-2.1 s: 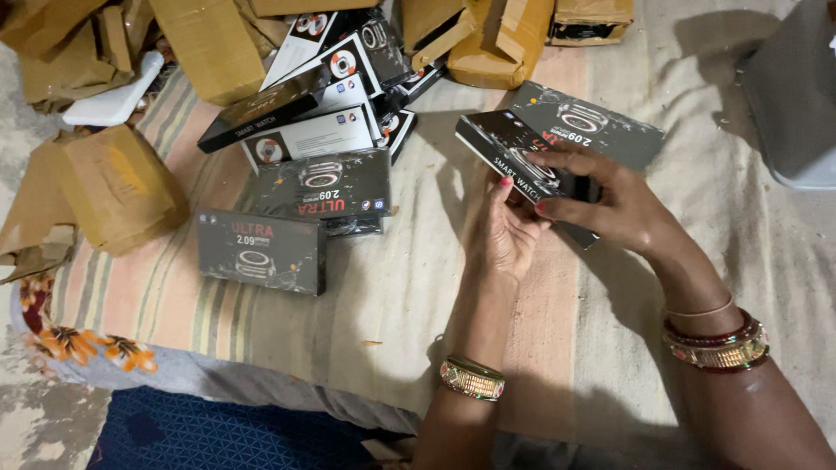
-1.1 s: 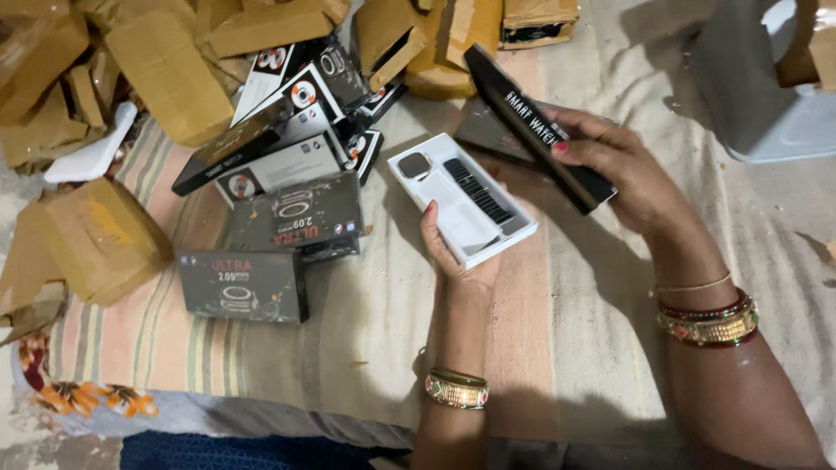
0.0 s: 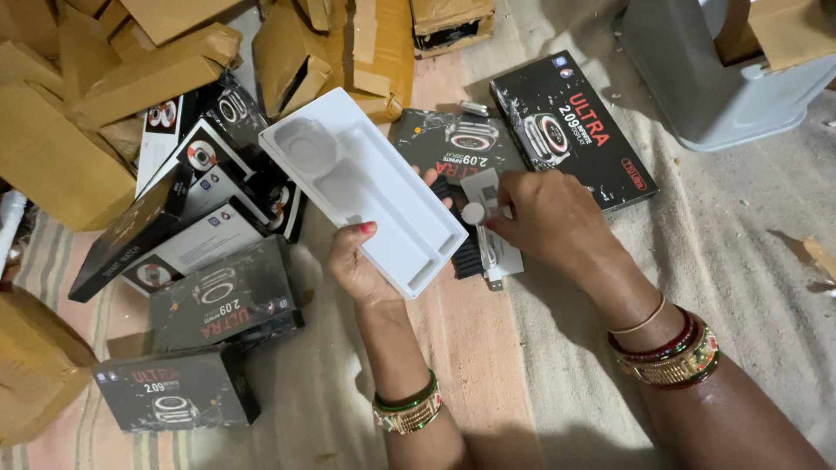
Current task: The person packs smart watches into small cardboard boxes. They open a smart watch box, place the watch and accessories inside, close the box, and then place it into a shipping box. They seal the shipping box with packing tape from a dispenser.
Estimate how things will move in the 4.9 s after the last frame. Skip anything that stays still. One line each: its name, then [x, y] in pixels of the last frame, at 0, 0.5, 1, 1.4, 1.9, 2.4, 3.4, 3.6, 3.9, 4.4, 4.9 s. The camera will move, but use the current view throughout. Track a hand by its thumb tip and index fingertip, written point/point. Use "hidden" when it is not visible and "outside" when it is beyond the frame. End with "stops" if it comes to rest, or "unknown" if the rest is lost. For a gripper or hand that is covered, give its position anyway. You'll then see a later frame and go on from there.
white watch box tray: [363, 192] [375, 187] [443, 184] [342, 195] [348, 192] [396, 179] [358, 185] [390, 177] [426, 173] [400, 183] [424, 179]
white charging cable: [482, 235] [486, 212] [463, 194] [386, 188] [391, 187] [437, 174] [351, 166] [397, 160] [448, 147] [440, 184] [459, 189]
black ribbed watch strap: [457, 235] [457, 235] [451, 230] [447, 227] [471, 165] [408, 203] [361, 210] [397, 202] hidden hidden hidden
black ribbed watch strap with buckle: [470, 248] [470, 248] [470, 248] [470, 248] [470, 248] [470, 248] [467, 220] [518, 158] [431, 212] [402, 211] [419, 211]
left hand: [365, 229]/[386, 163] [367, 213]/[394, 150] [397, 184]/[420, 161] [300, 207]/[345, 150] [309, 206]/[351, 150] [359, 183]/[404, 142] [351, 193]/[359, 167] [390, 186]/[395, 173] [382, 174]/[422, 151] [349, 181]/[380, 155] [374, 175]/[406, 159]
right hand: [486, 222]/[505, 206] [497, 217]/[503, 188] [466, 179]/[485, 163] [454, 224]/[462, 201] [475, 192]/[477, 166] [432, 209]/[446, 196] [478, 217]/[469, 195] [514, 142]/[506, 122] [449, 215]/[430, 193] [507, 142]/[503, 114] [470, 123]/[465, 95]

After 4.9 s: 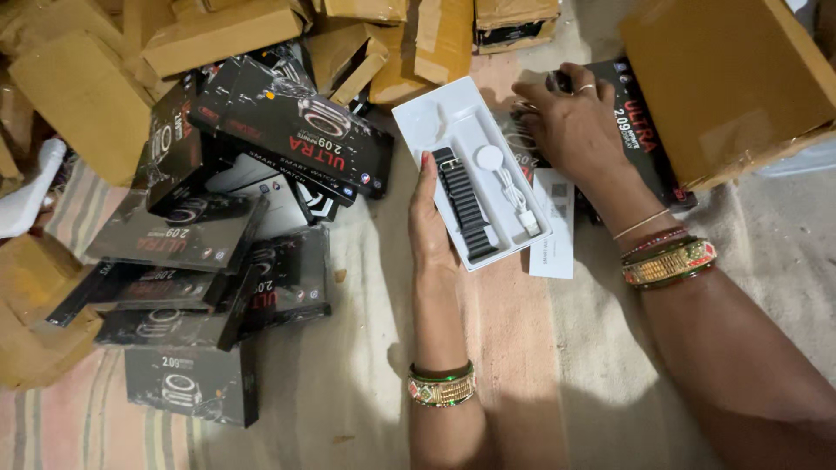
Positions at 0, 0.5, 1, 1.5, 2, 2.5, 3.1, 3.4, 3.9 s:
white watch box tray: [472, 172] [477, 171] [518, 182] [538, 242] [535, 237] [451, 184] [464, 191] [486, 194] [471, 190]
white charging cable: [507, 187] [511, 182] [550, 214] [553, 281] [555, 275] [489, 201] [498, 208] [522, 227] [504, 206]
black ribbed watch strap with buckle: [464, 204] [472, 200] [507, 216] [519, 258] [514, 257] [450, 223] [460, 227] [480, 257] [477, 260]
smart watch body: [526, 104] [598, 73] [615, 107] [561, 184] [550, 175] [416, 142] [428, 147] [460, 139] [434, 145]
white paper manual: [553, 223] [553, 223] [553, 223] [553, 223] [553, 223] [553, 223] [564, 164] [502, 211] [471, 204]
left hand: [423, 161]/[455, 149] [433, 153]/[463, 142] [487, 160]/[508, 160] [531, 205]/[541, 200] [524, 204]/[534, 196] [427, 169]/[433, 155] [423, 161]/[442, 155] [441, 161]/[464, 155] [427, 164]/[442, 152]
right hand: [526, 120]/[525, 91] [624, 64]/[598, 66] [589, 99]/[596, 73] [551, 167]/[540, 154] [535, 182]/[522, 145] [548, 207]/[561, 184] [560, 148]/[582, 108] [503, 161]/[540, 110] [569, 176]/[633, 96]

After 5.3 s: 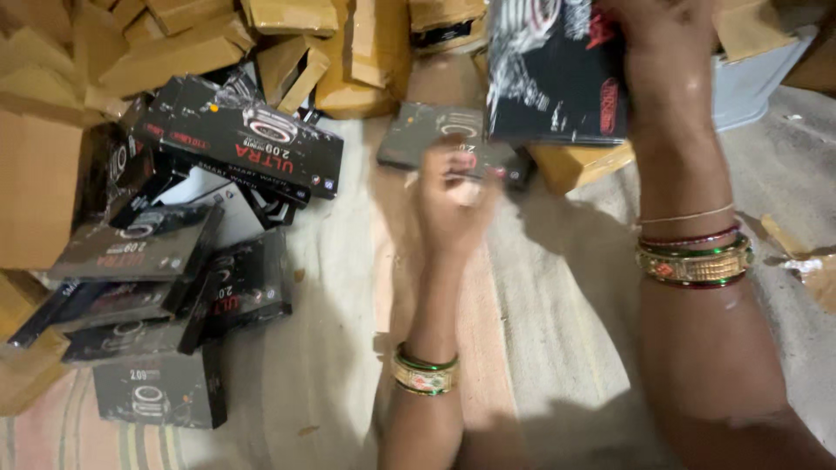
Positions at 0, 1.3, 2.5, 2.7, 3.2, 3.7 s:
black ULTRA watch box lid: [559, 46] [578, 16] [555, 33] [556, 27] [614, 53] [599, 70]
small flat brown shipping box: [581, 162] [423, 183] [412, 210] [413, 207] [419, 208] [419, 209]
left hand: [492, 171]/[467, 134] [447, 239]/[455, 134] [498, 177]/[470, 151] [514, 183]/[464, 144] [521, 187]/[477, 122] [526, 198]/[470, 105]
right hand: outside outside [572, 13]/outside [569, 19]/outside [606, 71]/[658, 49] [597, 87]/[650, 59]

